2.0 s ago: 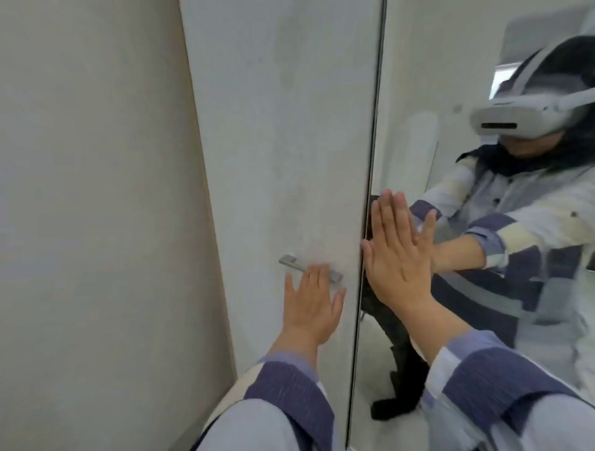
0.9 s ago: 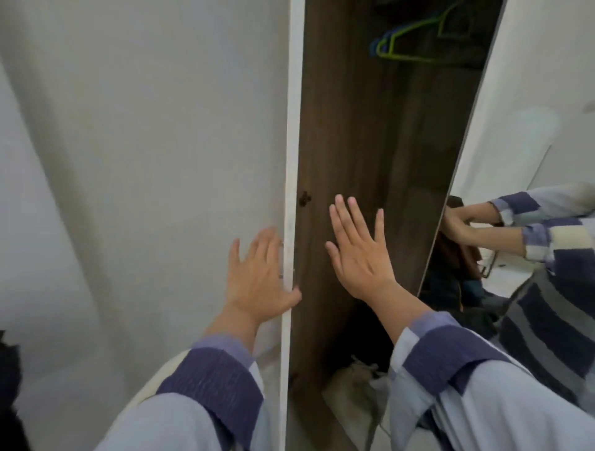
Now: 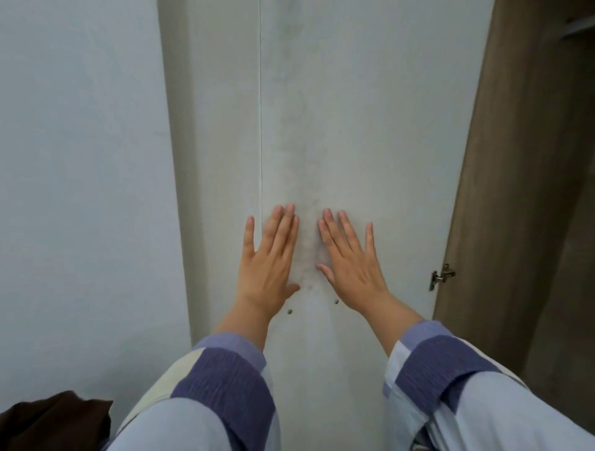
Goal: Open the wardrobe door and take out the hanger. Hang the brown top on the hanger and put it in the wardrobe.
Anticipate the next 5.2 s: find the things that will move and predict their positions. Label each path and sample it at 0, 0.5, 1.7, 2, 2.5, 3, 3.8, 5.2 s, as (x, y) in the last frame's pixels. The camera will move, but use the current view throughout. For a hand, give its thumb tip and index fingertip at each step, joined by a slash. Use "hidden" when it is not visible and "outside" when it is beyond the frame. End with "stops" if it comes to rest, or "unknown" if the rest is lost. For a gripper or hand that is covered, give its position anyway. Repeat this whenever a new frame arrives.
white wardrobe door: (358, 195) (359, 193) (426, 95) stops
left hand: (301, 279)/(291, 211) (284, 248)/(288, 201) outside/(588, 58) outside outside (576, 99)/(583, 108) (589, 332)/(551, 317) outside
right hand: (320, 264)/(325, 220) (314, 250)/(318, 210) outside outside outside outside (565, 284)/(551, 293) outside

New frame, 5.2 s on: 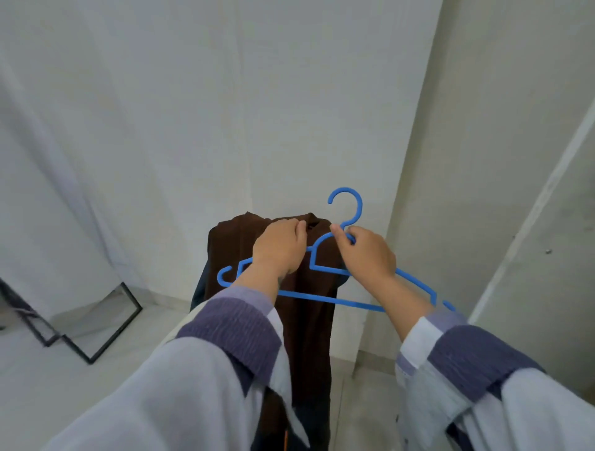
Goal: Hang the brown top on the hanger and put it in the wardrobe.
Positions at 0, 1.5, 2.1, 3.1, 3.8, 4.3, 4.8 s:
blue plastic hanger: (333, 268) (318, 268) (308, 252) (326, 219) (316, 238) (273, 214) (294, 206)
brown top: (293, 312) (289, 308) (299, 289) (278, 301) (284, 313) (261, 308) (271, 297)
left hand: (300, 217)/(301, 235) (267, 239)/(267, 241) (265, 208)/(261, 208) (229, 217)/(229, 220) (238, 213)/(246, 211) (213, 186)/(212, 171) (210, 169)/(215, 179)
right hand: (335, 223)/(352, 250) (313, 235)/(329, 255) (304, 225)/(318, 243) (324, 177)/(342, 203) (319, 194)/(332, 222) (279, 168)/(285, 199) (292, 151)/(303, 185)

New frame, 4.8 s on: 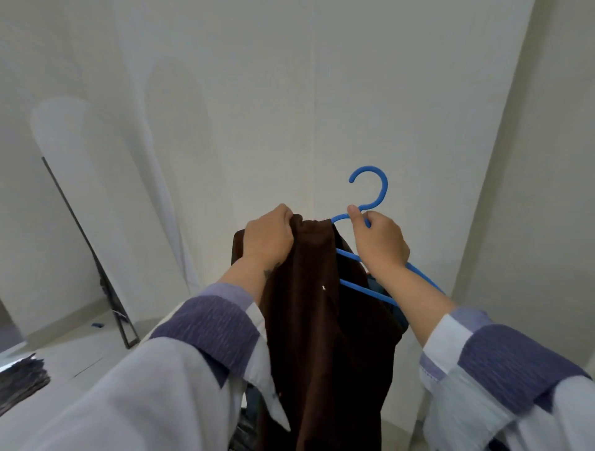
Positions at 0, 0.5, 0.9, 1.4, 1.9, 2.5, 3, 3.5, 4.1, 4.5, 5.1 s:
blue plastic hanger: (353, 253) (379, 249) (364, 237) (375, 205) (421, 219) outside hidden hidden hidden hidden hidden
brown top: (325, 335) (330, 328) (336, 334) (329, 320) (356, 338) outside outside hidden outside outside hidden
left hand: (283, 214)/(287, 222) (307, 204)/(283, 215) (347, 201)/(312, 208) (352, 171)/(315, 177) (391, 180)/(350, 188) outside/(546, 238) outside unknown
right hand: (354, 203)/(363, 234) (374, 194)/(381, 228) (375, 208)/(365, 205) (366, 250)/(377, 259) (440, 300)/(428, 299) outside unknown

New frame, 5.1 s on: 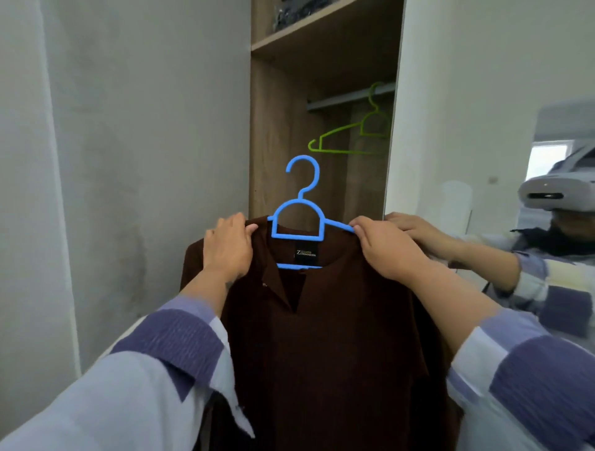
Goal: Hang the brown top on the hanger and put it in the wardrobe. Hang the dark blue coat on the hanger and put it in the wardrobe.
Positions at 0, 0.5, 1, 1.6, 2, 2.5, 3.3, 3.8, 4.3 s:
blue plastic hanger: (297, 234) (315, 202) (340, 172) (365, 110) (379, 123) (368, 125) hidden hidden hidden
green plastic hanger: (372, 135) (372, 135) (340, 135) (344, 126) (338, 132) (312, 148) (244, 316) outside hidden
brown top: (325, 353) (356, 295) (359, 245) (350, 199) (369, 213) (351, 239) stops
left hand: (250, 221)/(241, 228) (298, 202)/(296, 209) (321, 160)/(320, 142) (326, 133)/(328, 137) (322, 142)/(328, 148) (299, 160)/(304, 165) (206, 341)/(201, 351) outside unknown
right hand: (357, 223)/(351, 228) (346, 202)/(340, 207) (349, 165)/(348, 167) (359, 116)/(369, 115) (374, 134)/(383, 134) (345, 146)/(357, 125) (234, 273)/(241, 287) outside unknown

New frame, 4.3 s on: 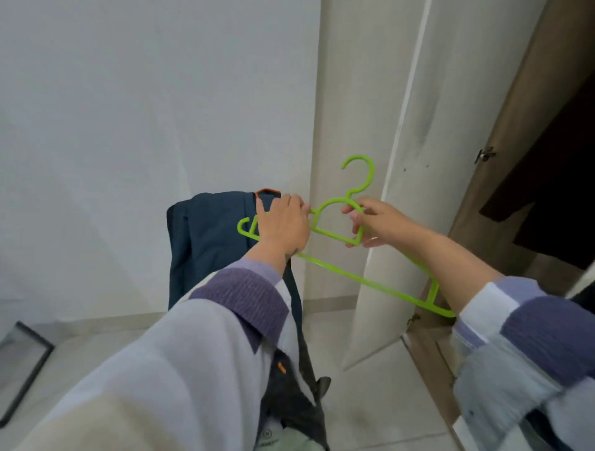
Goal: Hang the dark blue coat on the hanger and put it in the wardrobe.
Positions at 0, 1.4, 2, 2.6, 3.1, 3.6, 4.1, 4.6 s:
green plastic hanger: (337, 237) (282, 178) (283, 175) (281, 174) (269, 172) (268, 161) (294, 147) (265, 164)
dark blue coat with orange trim: (218, 256) (254, 284) (248, 281) (248, 281) (258, 284) (237, 282) (231, 285) (231, 275)
left hand: (302, 201)/(299, 207) (250, 179)/(251, 183) (238, 174)/(221, 173) (230, 182)/(232, 194) (235, 176)/(227, 178) (189, 158)/(185, 158) (182, 155)/(181, 156) (197, 133)/(196, 142)
right hand: (348, 213)/(342, 217) (276, 181)/(285, 195) (277, 167)/(284, 185) (278, 169)/(286, 188) (267, 173)/(271, 187) (261, 154)/(272, 174) (293, 131)/(301, 156) (267, 144)/(268, 164)

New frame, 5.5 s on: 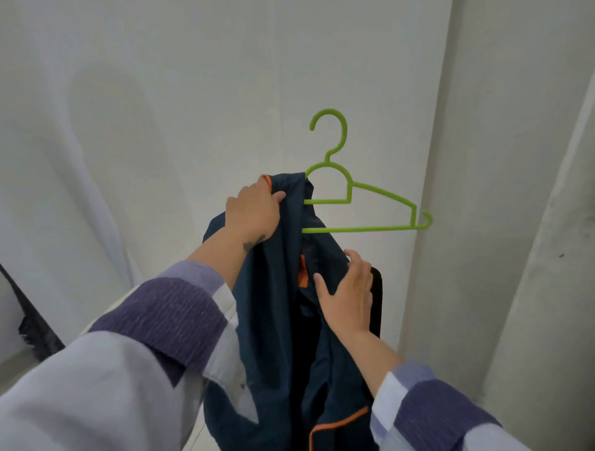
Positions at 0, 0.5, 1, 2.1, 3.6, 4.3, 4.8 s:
green plastic hanger: (327, 199) (351, 179) (466, 167) outside outside outside outside
dark blue coat with orange trim: (293, 325) (315, 332) (458, 349) outside outside outside outside
left hand: (277, 187)/(266, 189) (293, 167)/(278, 171) (415, 156)/(395, 154) outside outside outside outside
right hand: (316, 275)/(344, 251) (396, 327)/(416, 297) outside outside outside unknown

